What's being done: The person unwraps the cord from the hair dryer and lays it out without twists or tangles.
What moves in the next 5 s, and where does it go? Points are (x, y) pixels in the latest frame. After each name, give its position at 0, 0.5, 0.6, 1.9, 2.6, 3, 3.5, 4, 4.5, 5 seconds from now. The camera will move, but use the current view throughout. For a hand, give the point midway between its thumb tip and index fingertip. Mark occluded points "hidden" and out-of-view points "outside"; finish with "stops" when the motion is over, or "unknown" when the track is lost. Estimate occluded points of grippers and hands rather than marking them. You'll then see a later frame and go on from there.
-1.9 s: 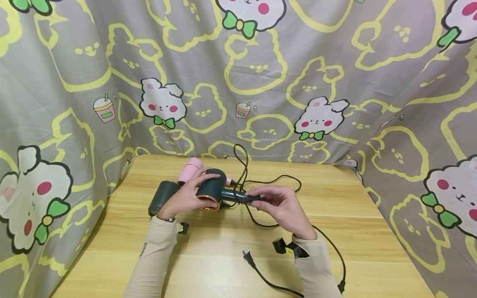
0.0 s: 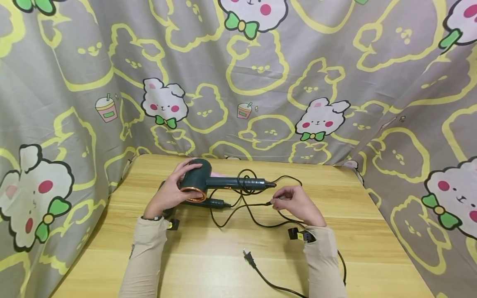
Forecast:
dark green hair dryer with copper rim and black cord: (204, 181) (207, 184) (208, 186) (212, 189) (207, 183) (204, 180) (202, 179) (202, 182) (208, 188) (208, 188)
left hand: (201, 181) (204, 184) (205, 185) (211, 189) (204, 183) (201, 180) (198, 178) (198, 182) (204, 187) (205, 188)
right hand: (273, 202) (280, 188) (282, 185) (300, 186) (286, 228) (255, 231) (261, 212) (278, 186) (304, 169) (335, 175)

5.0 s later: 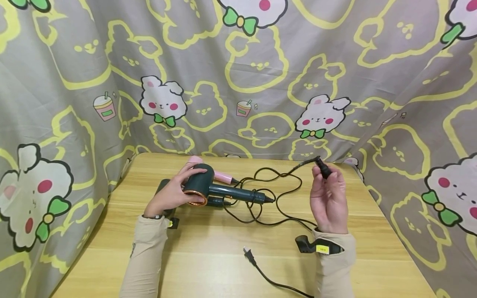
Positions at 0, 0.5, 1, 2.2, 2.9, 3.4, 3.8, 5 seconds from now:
dark green hair dryer with copper rim and black cord: (207, 187) (203, 184) (200, 178) (196, 173) (195, 172) (202, 183) (204, 192) (159, 221)
left hand: (205, 187) (202, 183) (196, 177) (190, 174) (186, 172) (194, 183) (199, 191) (153, 220)
right hand: (335, 173) (373, 200) (321, 228) (251, 204) (267, 191) (286, 174) (307, 168) (369, 182)

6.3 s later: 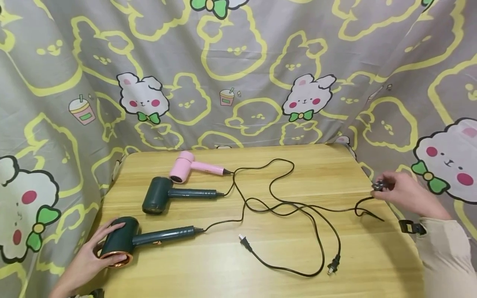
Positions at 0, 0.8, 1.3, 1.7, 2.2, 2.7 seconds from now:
dark green hair dryer with copper rim and black cord: (131, 240) (136, 238) (137, 235) (138, 236) (139, 234) (148, 235)
left hand: (123, 240) (125, 238) (127, 237) (127, 238) (128, 238) (139, 236)
right hand: (376, 193) (377, 158) (366, 158) (351, 165) (331, 170) (325, 173)

